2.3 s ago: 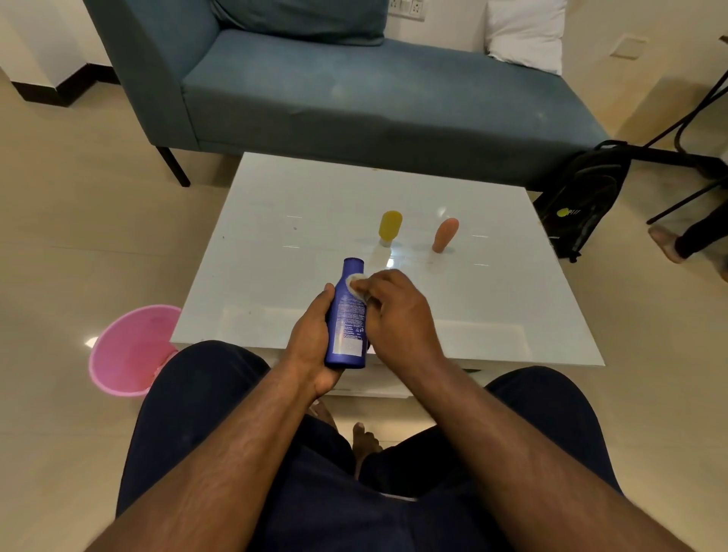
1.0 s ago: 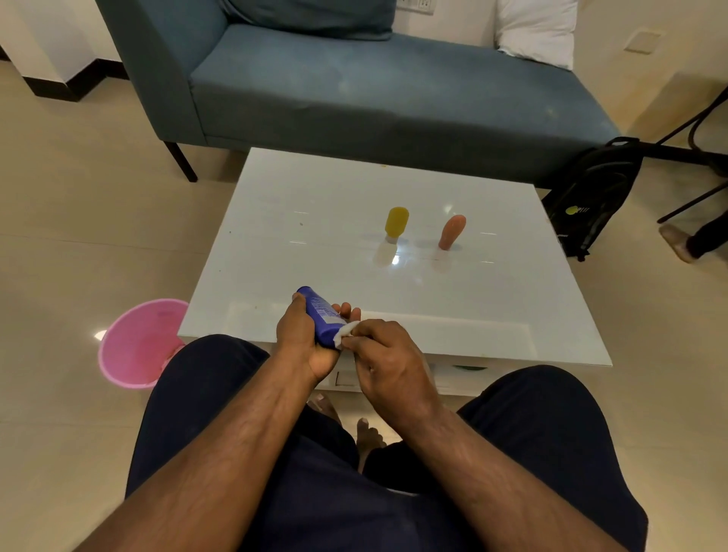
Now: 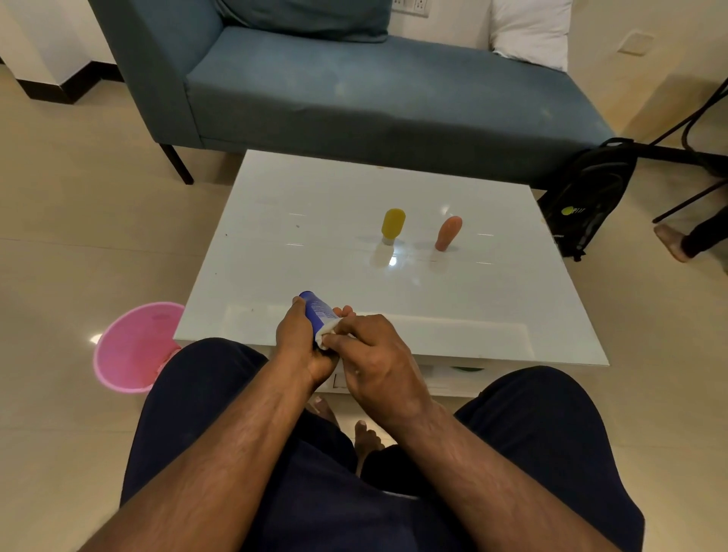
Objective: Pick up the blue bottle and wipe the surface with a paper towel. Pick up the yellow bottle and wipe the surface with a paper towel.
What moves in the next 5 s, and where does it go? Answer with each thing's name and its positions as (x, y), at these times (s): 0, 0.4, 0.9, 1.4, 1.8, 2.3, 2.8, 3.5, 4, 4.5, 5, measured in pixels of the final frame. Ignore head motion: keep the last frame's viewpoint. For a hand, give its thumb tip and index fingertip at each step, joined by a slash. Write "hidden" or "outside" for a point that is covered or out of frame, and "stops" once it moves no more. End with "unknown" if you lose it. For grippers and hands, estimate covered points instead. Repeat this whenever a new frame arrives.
blue bottle: (318, 316) (322, 312) (356, 322) (364, 294) (352, 266) (346, 219) stops
folded paper towel: (326, 335) (335, 334) (368, 278) (372, 276) (393, 282) (398, 281) (402, 284) stops
left hand: (309, 293)/(333, 308) (310, 288)/(337, 299) (349, 289)/(376, 308) (362, 279)/(371, 281) (357, 270)/(346, 255) (345, 229)/(341, 209) (346, 225)/(343, 206) (342, 228)/(338, 212) (316, 239)/(312, 235) (382, 242)/(374, 224) (397, 225)/(390, 220)
right hand: (341, 345)/(327, 334) (353, 344)/(338, 334) (378, 283)/(371, 276) (381, 282)/(374, 274) (395, 273)/(392, 264) (401, 273)/(398, 264) (402, 277)/(402, 268) stops

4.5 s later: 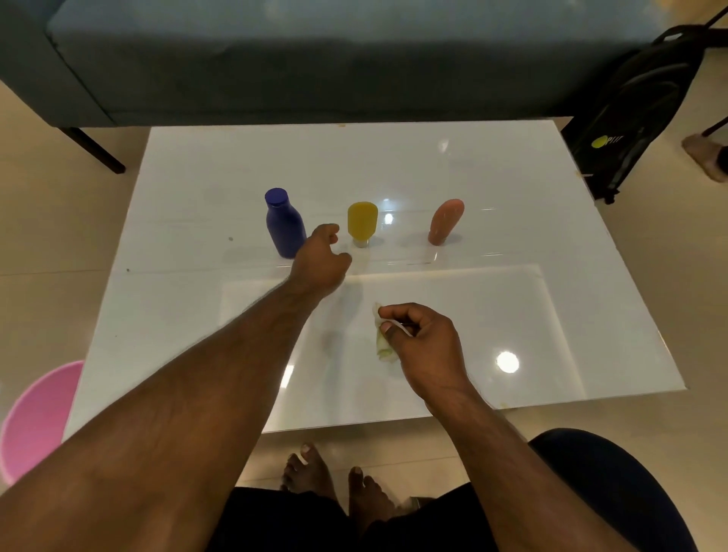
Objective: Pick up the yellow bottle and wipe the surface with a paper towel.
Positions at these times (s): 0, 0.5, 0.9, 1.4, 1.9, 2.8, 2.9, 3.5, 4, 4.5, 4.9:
yellow bottle with white cap: (362, 223) (369, 224) (356, 254) (333, 316) (326, 421) (326, 434) (331, 432) (332, 434) (315, 435) (328, 434) (322, 423)
folded paper towel: (383, 335) (383, 335) (397, 331) (410, 349) (333, 370) (310, 402) (324, 371) (328, 374) (299, 389) (318, 413) (320, 433)
left hand: (348, 254)/(334, 225) (367, 225)/(357, 215) (348, 253)/(345, 249) (301, 311)/(340, 314) (293, 424)/(338, 403) (293, 444)/(335, 399) (293, 449)/(335, 401) (300, 446)/(341, 406) (287, 448)/(327, 401) (296, 449)/(336, 402) (292, 437)/(333, 402)
right hand: (384, 320)/(381, 309) (384, 320)/(381, 311) (398, 316)/(395, 305) (412, 332)/(411, 316) (361, 373)/(337, 351) (338, 434)/(321, 390) (347, 405)/(330, 363) (352, 409)/(333, 362) (322, 441)/(302, 390) (342, 448)/(321, 409) (344, 462)/(323, 430)

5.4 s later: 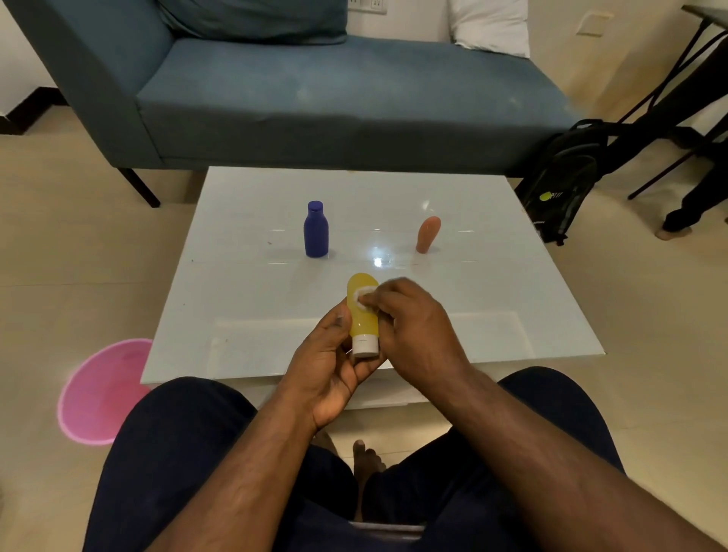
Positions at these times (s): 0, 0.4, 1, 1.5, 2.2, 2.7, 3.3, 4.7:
yellow bottle with white cap: (364, 314) (367, 315) (363, 312) (357, 303) (351, 305) (352, 314) (347, 322) (337, 325)
folded paper towel: (362, 298) (361, 290) (353, 293) (354, 308) (355, 302) (355, 305) (344, 300) (332, 312)
left hand: (351, 314)/(368, 303) (359, 318)/(369, 302) (351, 314)/(362, 300) (341, 312)/(356, 300) (340, 312)/(361, 299) (341, 320)/(349, 294) (340, 303)/(367, 306) (329, 306)/(366, 312)
right hand: (374, 313)/(363, 293) (376, 306)/(363, 283) (367, 316)/(352, 295) (369, 324)/(353, 311) (371, 319)/(355, 303) (368, 314)/(354, 302) (360, 309)/(346, 300) (339, 341)/(329, 313)

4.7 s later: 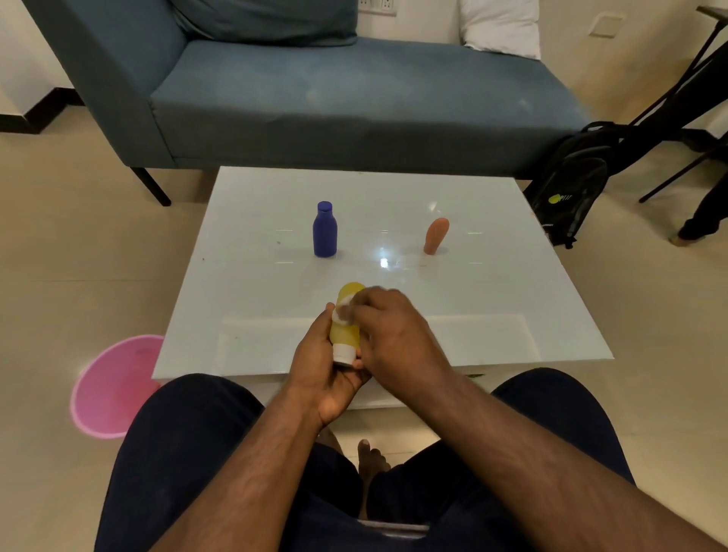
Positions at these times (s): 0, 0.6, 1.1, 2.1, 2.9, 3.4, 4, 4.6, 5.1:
yellow bottle with white cap: (346, 324) (350, 324) (358, 322) (350, 321) (363, 327) (365, 332) (369, 328) (356, 324) (354, 321)
folded paper towel: (341, 312) (349, 302) (361, 288) (359, 307) (367, 290) (363, 297) (364, 296) (350, 318) (354, 328)
left hand: (338, 306)/(374, 312) (324, 300)/(374, 311) (341, 303)/(374, 320) (333, 304)/(368, 317) (352, 305)/(380, 319) (360, 312)/(375, 312) (359, 321)/(378, 305) (352, 319)/(365, 301) (352, 327)/(355, 298)
right hand: (348, 340)/(339, 313) (362, 326)/(351, 299) (376, 302)/(363, 282) (376, 322)/(359, 308) (385, 298)/(369, 280) (376, 303)/(364, 288) (377, 304)/(367, 291) (361, 337)/(350, 320) (368, 339)/(355, 328)

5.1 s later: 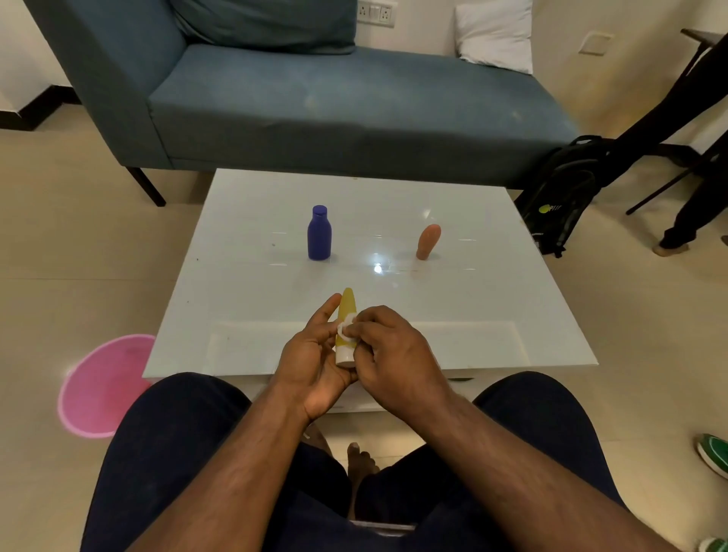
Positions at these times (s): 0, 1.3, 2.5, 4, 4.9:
folded paper towel: (346, 329) (345, 337) (349, 316) (343, 310) (352, 310)
left hand: (344, 328)/(348, 300) (339, 317)/(343, 299) (329, 309)/(355, 317) (335, 309)/(366, 316) (347, 315)/(374, 318)
right hand: (359, 340)/(347, 329) (352, 329)/(339, 336) (360, 324)/(349, 313) (354, 324)/(345, 309) (362, 320)/(352, 306)

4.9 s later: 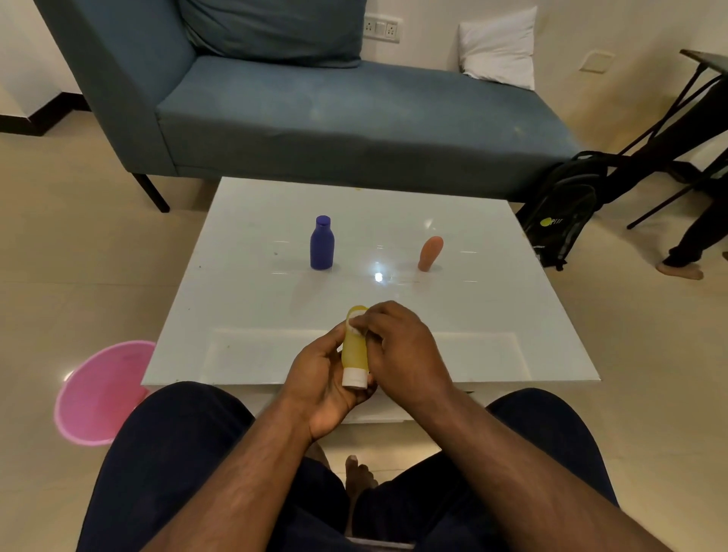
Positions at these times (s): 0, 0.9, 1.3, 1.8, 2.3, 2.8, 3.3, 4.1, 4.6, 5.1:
yellow bottle with white cap: (355, 346) (348, 342) (346, 342) (345, 334) (347, 342) (353, 344) (350, 344) (348, 344) (352, 344) (354, 342)
folded paper towel: (354, 322) (352, 323) (348, 328) (341, 350) (352, 335) (360, 320) (351, 319) (348, 328) (352, 324) (363, 316)
left hand: (349, 327)/(376, 331) (334, 325)/(366, 330) (333, 324)/(366, 331) (331, 324)/(366, 334) (336, 324)/(366, 330) (342, 325)/(369, 329) stops
right hand: (363, 333)/(354, 318) (355, 351)/(347, 333) (354, 355)/(344, 338) (353, 373)/(339, 358) (366, 342)/(353, 333) (369, 328)/(360, 314) (354, 345)/(345, 323) (353, 359)/(343, 337) (360, 342)/(351, 323) (361, 333)/(355, 312)

